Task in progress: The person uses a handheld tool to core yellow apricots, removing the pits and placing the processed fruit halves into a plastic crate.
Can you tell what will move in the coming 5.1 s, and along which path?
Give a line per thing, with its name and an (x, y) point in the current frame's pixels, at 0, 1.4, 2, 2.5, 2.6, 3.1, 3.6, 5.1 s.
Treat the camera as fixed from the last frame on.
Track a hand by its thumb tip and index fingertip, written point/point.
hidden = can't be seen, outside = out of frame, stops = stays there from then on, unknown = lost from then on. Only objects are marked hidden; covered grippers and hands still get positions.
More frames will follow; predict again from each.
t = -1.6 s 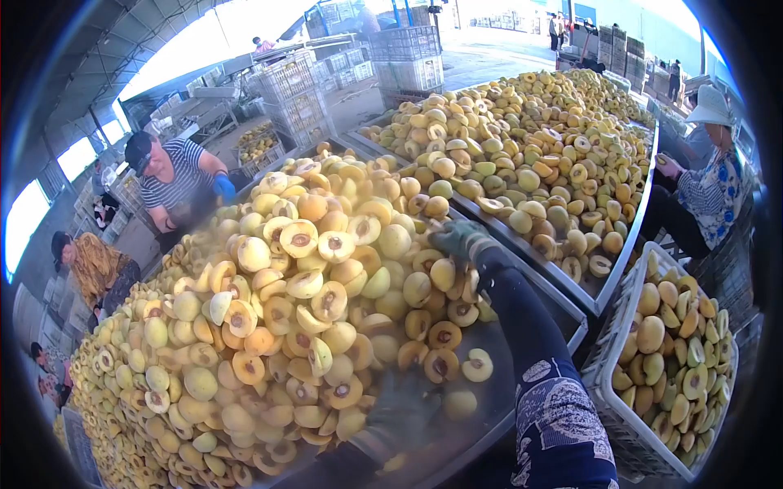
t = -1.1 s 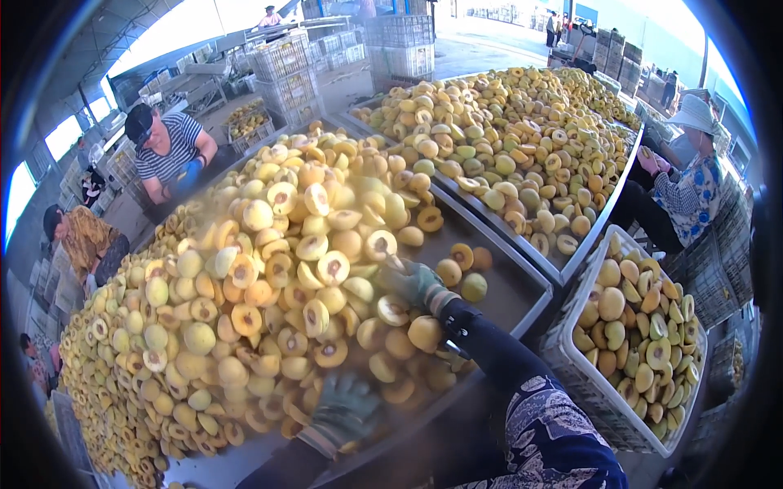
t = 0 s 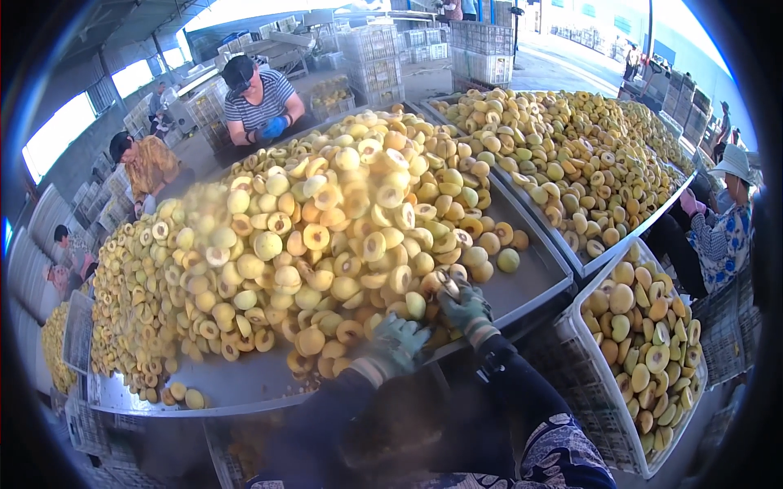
metal coring tool with white handle: (450, 289) (410, 393) (403, 414) (404, 416) (389, 426) (384, 428) (385, 428) (381, 449)
yellow apricot half: hidden (373, 406) (377, 423) (365, 411) (362, 416) (373, 422) (373, 422) (374, 429)
left hand: (425, 349)/(425, 331) (342, 403)/(364, 377) (343, 415)/(365, 389) (337, 409)/(357, 384) (336, 407)/(360, 382) (351, 407)/(362, 389) (355, 398)/(371, 392) (356, 407)/(375, 404)
right hand: (439, 294)/(454, 277) (387, 416)/(381, 411) (387, 429)/(378, 418) (392, 428)/(388, 416) (382, 454)/(378, 431) (373, 450)/(375, 438) (381, 450)/(384, 430) (384, 471)/(376, 473)

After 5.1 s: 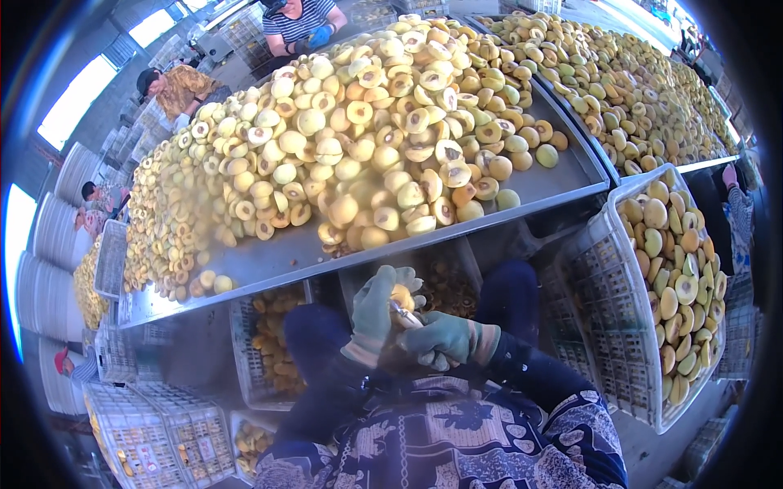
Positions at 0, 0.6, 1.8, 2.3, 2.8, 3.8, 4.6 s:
metal coring tool with white handle: (406, 317) (398, 308) (409, 282) (401, 289) (404, 308) (412, 291) (406, 283)
yellow apricot half: hidden (330, 233) (334, 211) (379, 273) (394, 287) hidden hidden
yellow apricot half: hidden hidden hidden (332, 232) (332, 232) (332, 232) (356, 226)
left hand: (386, 267)/(405, 271) (372, 257)/(390, 256) (339, 222)/(339, 206) (357, 254)/(379, 241) (370, 259)/(393, 256) (285, 264)/(286, 258) (352, 234)/(358, 217)
right hand: (406, 342)/(397, 347) (406, 316)/(406, 338) (397, 296)/(400, 301) (391, 306)/(394, 301) (395, 328)/(392, 320) (406, 308)/(397, 323) (392, 299)/(393, 304)

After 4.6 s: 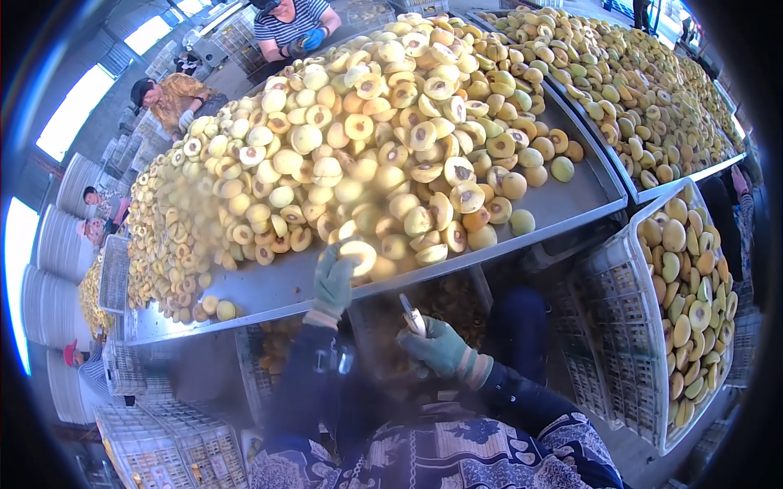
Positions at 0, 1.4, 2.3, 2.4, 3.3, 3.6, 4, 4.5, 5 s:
metal coring tool with white handle: (414, 318) (421, 347) (416, 344) (417, 342) (422, 313) (407, 305) (406, 317) (411, 345) (422, 343)
yellow apricot half: (357, 258) (414, 321) (409, 321) (410, 319) hidden hidden hidden hidden hidden
yellow apricot half: hidden (332, 265) (332, 265) (332, 265) (341, 233) (350, 258) (387, 313) (401, 333) (365, 323)
left hand: (354, 264)/(359, 244) (396, 296)/(408, 283) (388, 291)/(405, 285) (389, 289)/(409, 283) (352, 241)/(338, 225) (353, 260)/(336, 236) (368, 293)/(386, 274) (380, 307)/(392, 292) (337, 301)/(349, 288)
right hand: (399, 336)/(400, 340) (426, 363)/(420, 384) (426, 357)/(425, 375) (430, 355)/(425, 374) (408, 328)/(411, 334) (393, 318)/(393, 321) (397, 335)/(405, 320) (401, 368)/(398, 369) (437, 367)/(428, 386)

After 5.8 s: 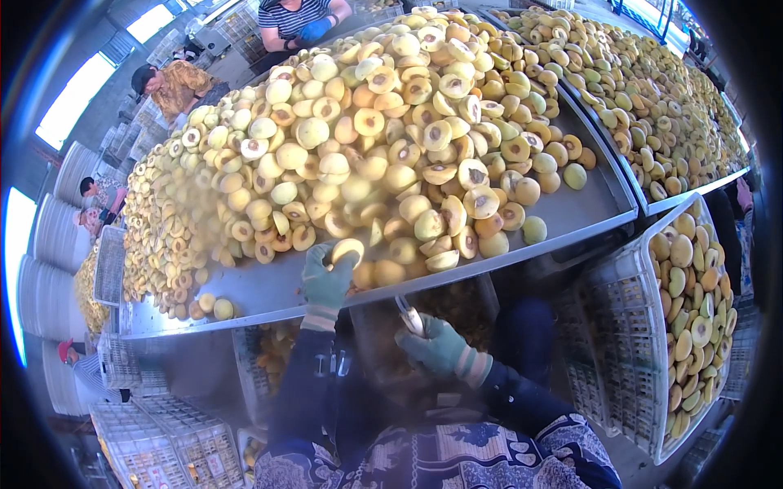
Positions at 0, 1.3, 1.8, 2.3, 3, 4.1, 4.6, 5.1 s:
metal coring tool with white handle: (410, 318) (413, 364) (413, 344) (409, 309) (422, 336) (409, 359) (425, 328) (429, 318)
yellow apricot half: (347, 254) (406, 336) hidden hidden hidden hidden hidden hidden
yellow apricot half: (349, 253) (349, 253) (349, 253) (347, 267) (414, 330) (406, 339) (302, 338) hidden
left hand: (353, 259)/(338, 245) (385, 312)/(402, 304) (291, 280)/(291, 278) (359, 280)/(338, 241) (384, 295)/(412, 286) (374, 304)/(401, 292) (285, 316)/(292, 302) (376, 279)/(363, 250)
right hand: (398, 337)/(399, 337) (414, 384)/(406, 402) (406, 366)/(407, 371) (392, 324)/(394, 331) (412, 350)/(420, 337) (415, 375)/(411, 399) (414, 347)/(414, 355) (415, 331)/(419, 341)

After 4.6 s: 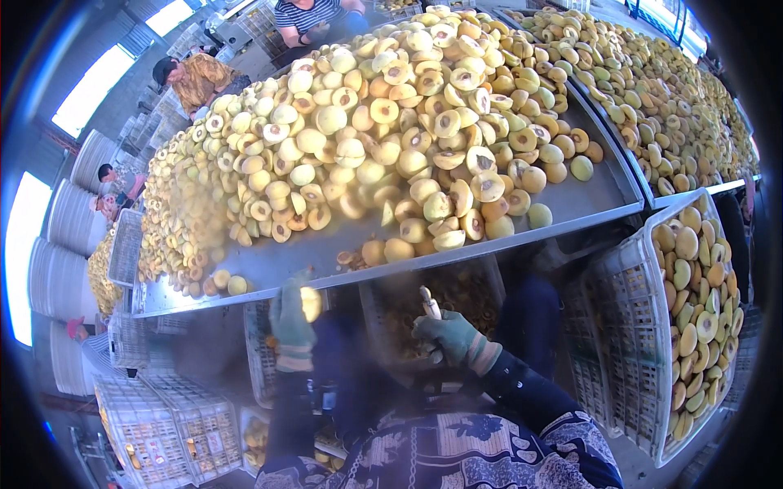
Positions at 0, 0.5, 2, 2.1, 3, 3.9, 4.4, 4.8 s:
metal coring tool with white handle: (431, 307) (435, 299) (414, 325) (413, 325) (419, 340) stops
yellow apricot half: (373, 252) (377, 247) (410, 311) (409, 311) (411, 321) stops
left hand: (295, 286)/(303, 273) (386, 259)/(375, 233) (386, 296)/(395, 272) (386, 296)/(395, 273) (391, 288)/(408, 285) (401, 300)/(414, 290) stops
right hand: (418, 324)/(418, 333) (421, 311)/(424, 321) (403, 337)/(402, 332) (403, 339)/(400, 336) (412, 365)/(411, 368) (423, 356)/(430, 343) (417, 369)/(411, 373) (415, 362)/(405, 367)

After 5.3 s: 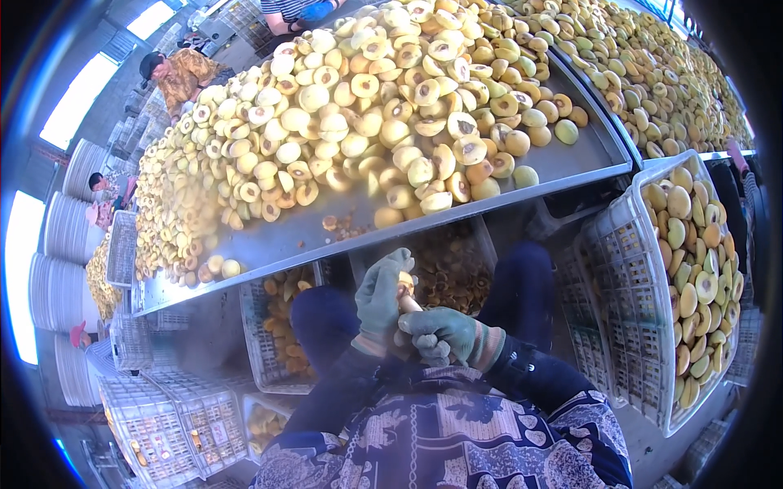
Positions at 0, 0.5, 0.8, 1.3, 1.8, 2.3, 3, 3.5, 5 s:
metal coring tool with white handle: (409, 304) (422, 278) (406, 264) (410, 256) (411, 268) (405, 286) (411, 294) (408, 296) (413, 272)
yellow apricot half: (388, 219) (388, 219) (388, 219) (361, 213) (389, 258) (389, 274) (392, 277) (395, 276) (295, 279)
left hand: (390, 264)/(400, 255) (285, 269)/(284, 262) (377, 225)/(359, 220) (346, 214)/(362, 199) (365, 244)/(381, 222) (365, 255)/(380, 238) (378, 257)/(390, 247) (379, 254)/(393, 244) (284, 265)/(295, 255)
right hand: (407, 324)/(403, 342) (412, 297)/(411, 307) (405, 277)/(405, 283) (403, 272)/(411, 277) (405, 292)/(413, 273) (400, 307)/(416, 295) (405, 313)/(401, 314) (403, 321)/(402, 323) (407, 288)/(403, 303)

